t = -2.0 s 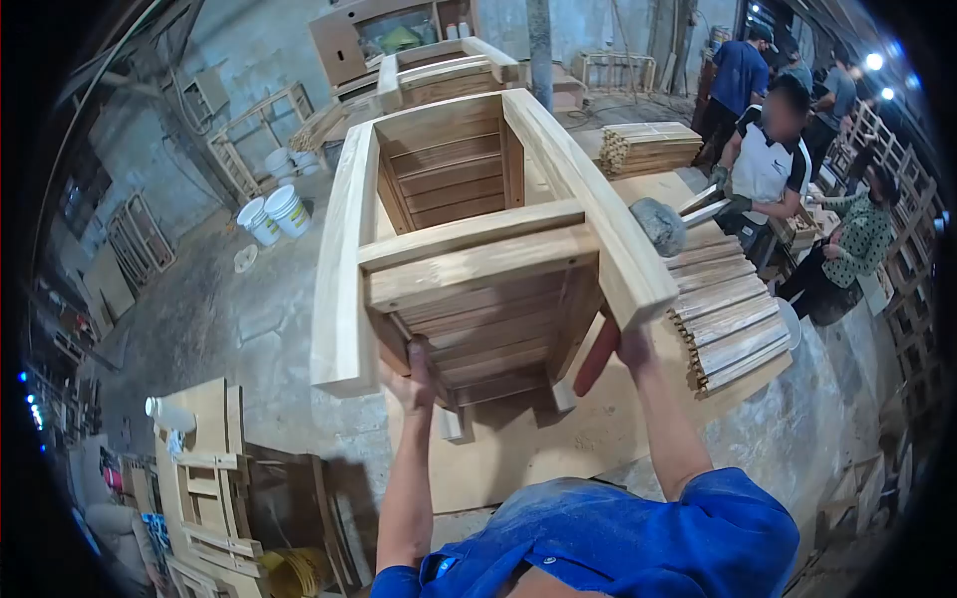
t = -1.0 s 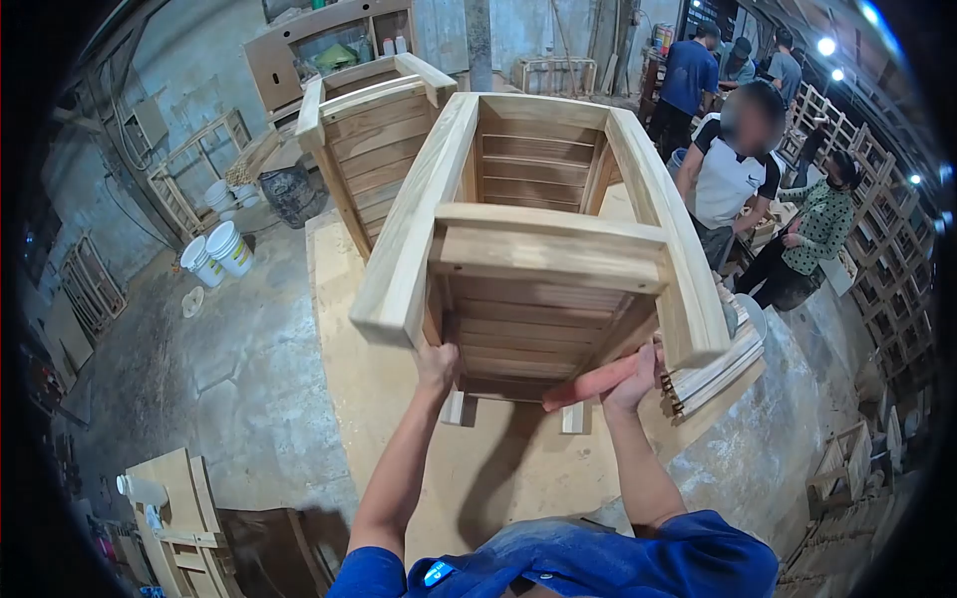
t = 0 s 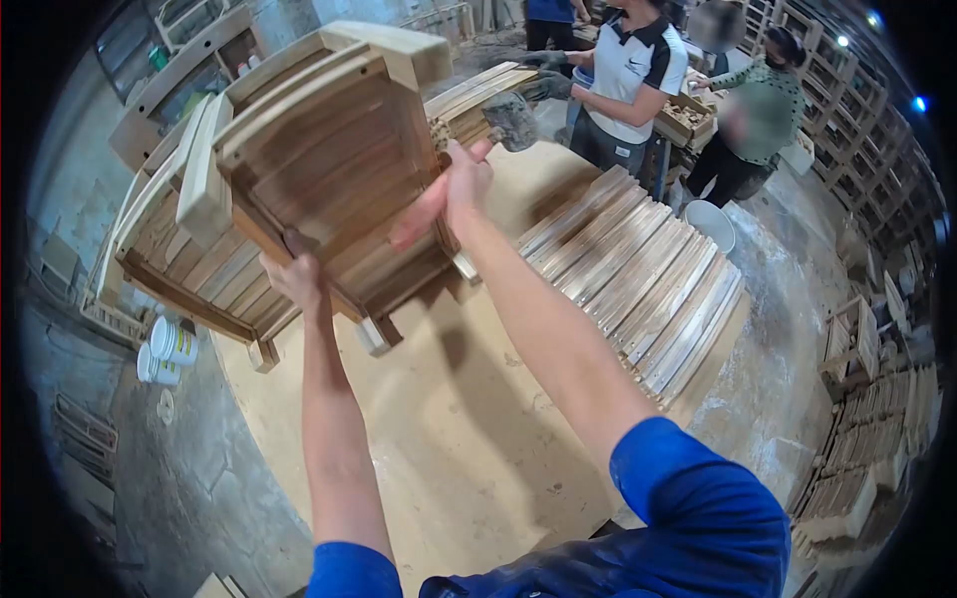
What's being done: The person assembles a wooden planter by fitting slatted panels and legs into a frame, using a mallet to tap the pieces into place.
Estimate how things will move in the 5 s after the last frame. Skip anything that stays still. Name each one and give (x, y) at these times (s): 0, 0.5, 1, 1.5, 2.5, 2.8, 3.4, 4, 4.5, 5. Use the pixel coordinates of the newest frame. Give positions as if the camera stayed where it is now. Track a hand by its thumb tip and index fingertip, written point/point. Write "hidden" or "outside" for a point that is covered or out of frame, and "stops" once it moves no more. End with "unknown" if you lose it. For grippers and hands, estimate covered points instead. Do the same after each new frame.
assembled wooden planter: (336, 179) (331, 159) (284, 225) stops
red-handled mallet: (467, 167) (602, 452) (553, 397) (492, 427) (521, 431) stops
wooden side frame: outside outside outside outside outside outside (489, 485) (498, 471) stops
wooden side frame: hidden hidden hidden outside outside outside (386, 570) (405, 545) stops
left hand: (291, 230)/(283, 237) (305, 198)/(259, 212) outside outside outside outside outside outside outside unknown
right hand: (460, 149)/(457, 154) (585, 469)/(593, 463) (535, 429)/(538, 421) (404, 516)/(401, 487) outside outside (603, 510)/(597, 481) (558, 506)/(557, 468) outside outside

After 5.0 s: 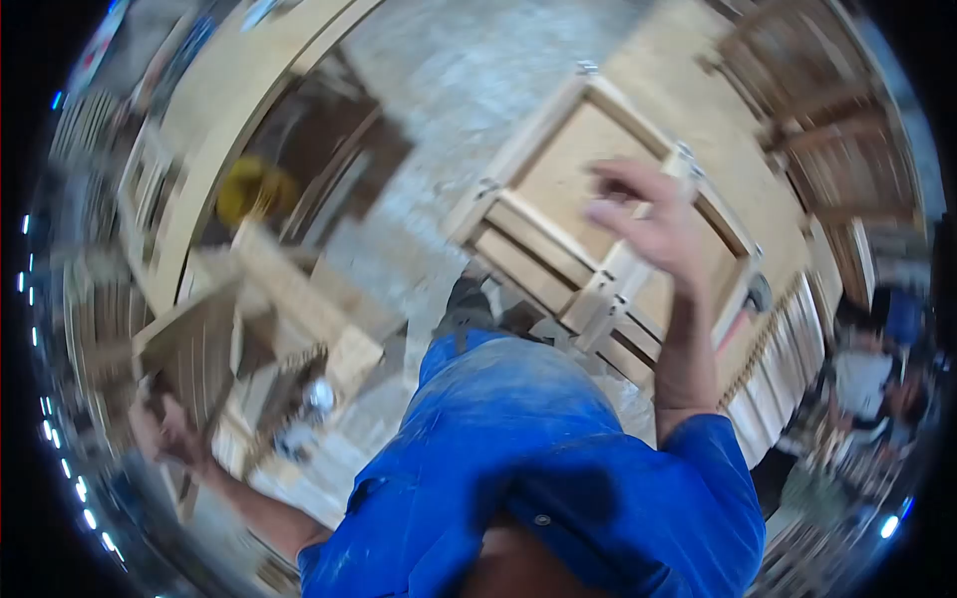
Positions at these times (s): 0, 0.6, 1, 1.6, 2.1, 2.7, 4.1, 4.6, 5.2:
red-handled mallet: (745, 311) (745, 311) (745, 311) (761, 292) (850, 298) (895, 248) (694, 315) stops
slatted wooden panel: (191, 359) (730, 32) (715, 38) (701, 62) (710, 49) (711, 51) (715, 81) stops
curved wooden rail: hidden hidden hidden hidden hidden hidden (745, 456) (712, 450) (776, 404)
curved wooden rail: hidden hidden hidden hidden hidden hidden (739, 463) (703, 474) (687, 474)
right hand: (588, 210)/(593, 171) (822, 89)/(804, 84) (797, 108)/(774, 111) (772, 281)/(768, 303) (847, 295)/(832, 306) (874, 236)/(886, 229) (722, 428)/(713, 440) (656, 479)/(655, 479) (651, 495)/(645, 481)

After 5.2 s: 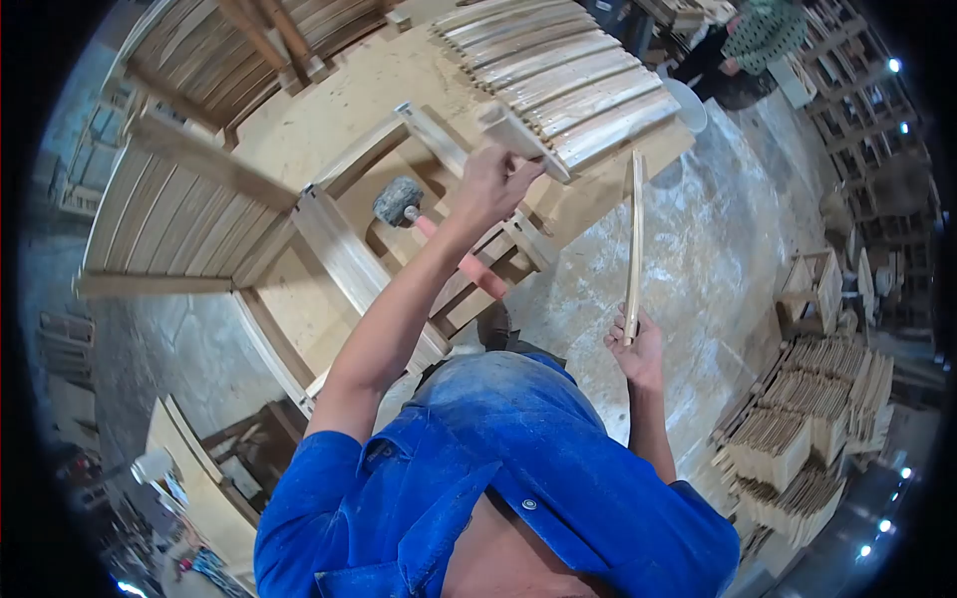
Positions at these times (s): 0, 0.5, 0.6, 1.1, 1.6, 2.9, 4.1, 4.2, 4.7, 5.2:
curved wooden rail: (523, 142) (131, 371) (137, 372) (157, 314) (158, 308) hidden hidden hidden hidden hidden
curved wooden rail: (634, 247) (721, 239) (713, 214) (349, 102) (307, 98) (242, 159) hidden hidden hidden hidden
left hand: (538, 161)/(529, 145) (146, 343)/(147, 346) (147, 352)/(151, 358) (146, 300)/(147, 310) (150, 293)/(147, 298) (168, 75)/(151, 97) outside outside outside outside
right hand: (640, 306)/(620, 307) (632, 246)/(647, 229) (610, 214)/(626, 197) (282, 194)/(297, 180) (268, 212)/(282, 205) (288, 245)/(303, 227) (417, 595)/(409, 587) (420, 597)/(412, 589) outside outside/(317, 591)

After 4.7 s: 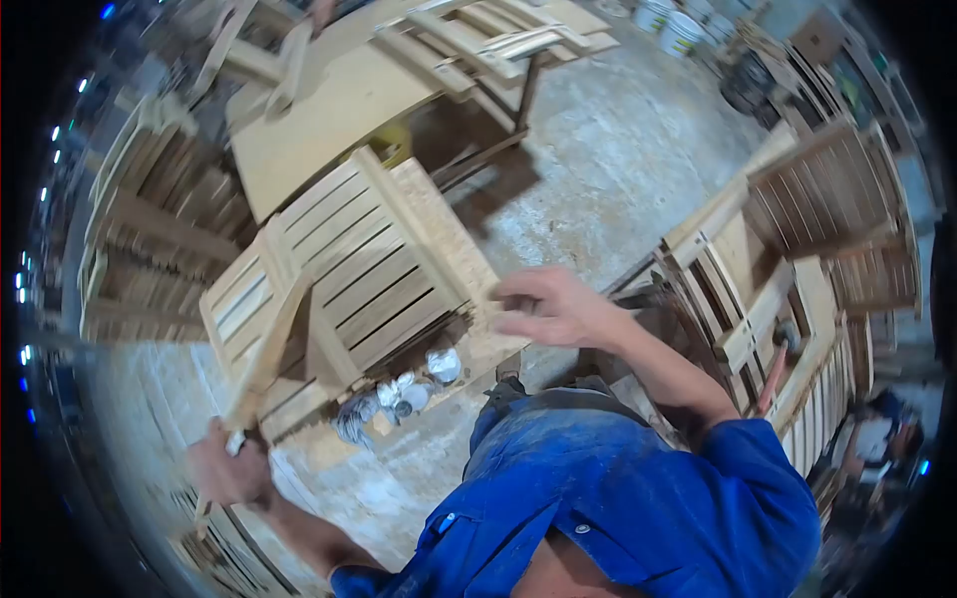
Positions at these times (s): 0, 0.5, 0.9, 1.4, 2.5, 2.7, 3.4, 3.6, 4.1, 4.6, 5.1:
red-handled mallet: (778, 362) (778, 362) (778, 362) (778, 362) (882, 391) (903, 448) (805, 439) (792, 417) (778, 387) stops
curved slatted wooden panel: (269, 381) (795, 220) (819, 268) (812, 261) (821, 259) (815, 256) (804, 263) stops
curved wooden rail: hidden hidden hidden hidden hidden hidden hidden hidden (795, 469) (761, 469) (807, 440)
curved wooden rail: hidden hidden hidden hidden hidden hidden hidden hidden (791, 475) (776, 485) (774, 505)
left hand: (242, 409)/(216, 416) (790, 130)/(828, 59) (825, 206)/(814, 192) (815, 192)/(806, 192) (810, 204)/(807, 190) (808, 207)/(806, 193) (754, 214)/(747, 193) (749, 289)/(745, 270) (785, 389)/(789, 371) (778, 472)/(768, 468) (828, 446)/(823, 453)
right hand: (497, 329)/(498, 296) (802, 288)/(800, 279) (842, 322)/(833, 322) (830, 325)/(824, 323) (916, 412)/(913, 415) (915, 378)/(924, 382) (802, 437)/(807, 441) (797, 415)/(799, 414) (793, 445)/(778, 462) (766, 473)/(762, 472) (756, 529)/(754, 520)

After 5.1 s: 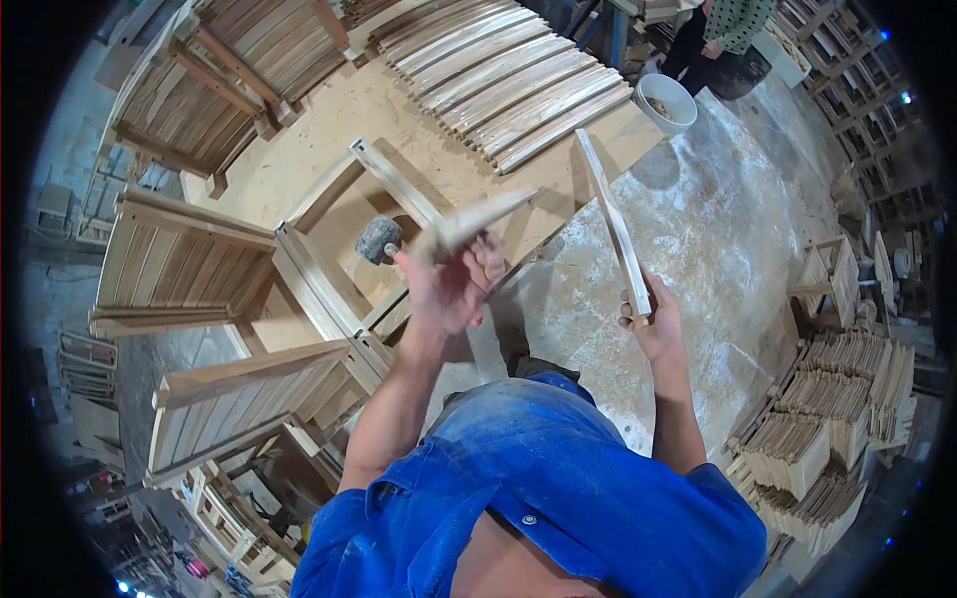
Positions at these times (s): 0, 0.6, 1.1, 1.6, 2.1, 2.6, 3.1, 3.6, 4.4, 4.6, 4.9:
red-handled mallet: (393, 251) (393, 251) (393, 251) (393, 251) (393, 251) (393, 251) (406, 273) (483, 195) (421, 217) stops
wooden side frame: (366, 239) (366, 239) (366, 239) (366, 239) (366, 239) (366, 239) (366, 239) (377, 243) (168, 391) (164, 400) (172, 382)
curved wooden rail: (476, 221) (260, 468) (219, 522) (206, 459) (207, 457) (214, 461) (214, 461) (214, 461) hidden hidden hidden
curved wooden rail: (613, 224) (583, 249) (533, 230) (336, 413) (279, 416) (249, 403) (238, 394) (238, 394) hidden hidden hidden
left hand: (460, 229)/(485, 215) (294, 436)/(263, 415) (222, 509)/(221, 507) (219, 467)/(221, 471) (232, 466)/(229, 466) (285, 481)/(263, 480) (377, 408)/(355, 393) (443, 285)/(406, 272) unknown
right hand: (648, 279)/(634, 266) (582, 304)/(602, 255) (633, 255)/(606, 169) (257, 437)/(237, 389) (256, 417)/(247, 397) (235, 401)/(233, 390) (406, 326)/(418, 295) (510, 242)/(508, 207) (97, 203)/(100, 215) (77, 258)/(87, 263) (90, 263)/(105, 268)

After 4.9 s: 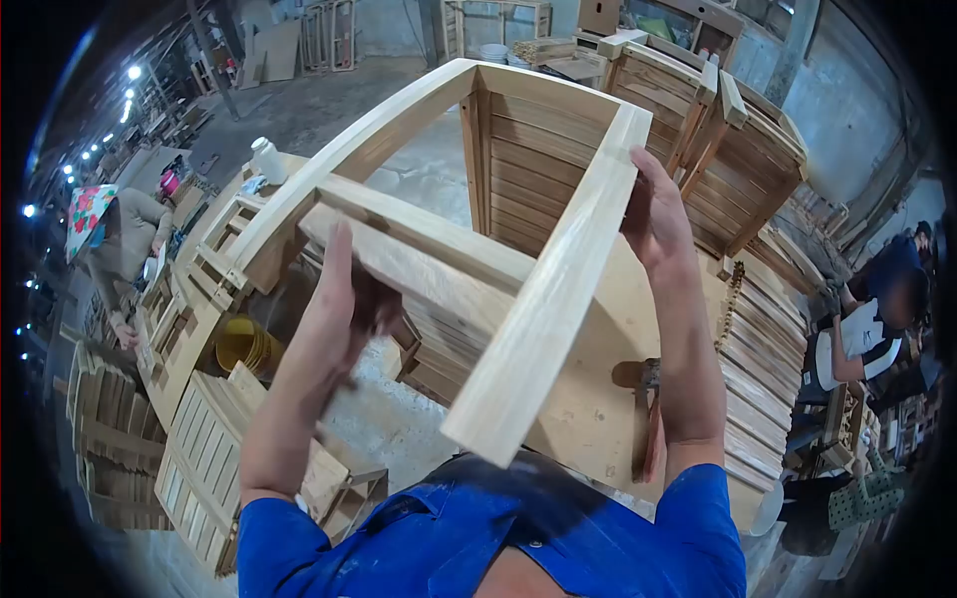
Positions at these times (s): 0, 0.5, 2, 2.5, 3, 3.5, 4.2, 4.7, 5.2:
red-handled mallet: (650, 411) (650, 411) (681, 351) (723, 142) (716, 136) (704, 154) outside outside (420, 17)
wooden side frame: (456, 224) (474, 243) (529, 220) (522, 227) (521, 238) (486, 229) (458, 207) (495, 189) (495, 189)
left hand: (335, 234)/(382, 281) (594, 113)/(599, 76) (615, 98)/(603, 91) (610, 109)/(597, 100) (603, 103)/(597, 103) (594, 126)/(603, 101) (450, 114)/(437, 80) (493, 91)/(491, 92) (485, 93)/(488, 91)
right hand: (638, 151)/(612, 156) (614, 173)/(622, 172) (675, 358)/(680, 358) (715, 157)/(717, 149) (719, 145)/(711, 131) (709, 183)/(710, 168) unknown

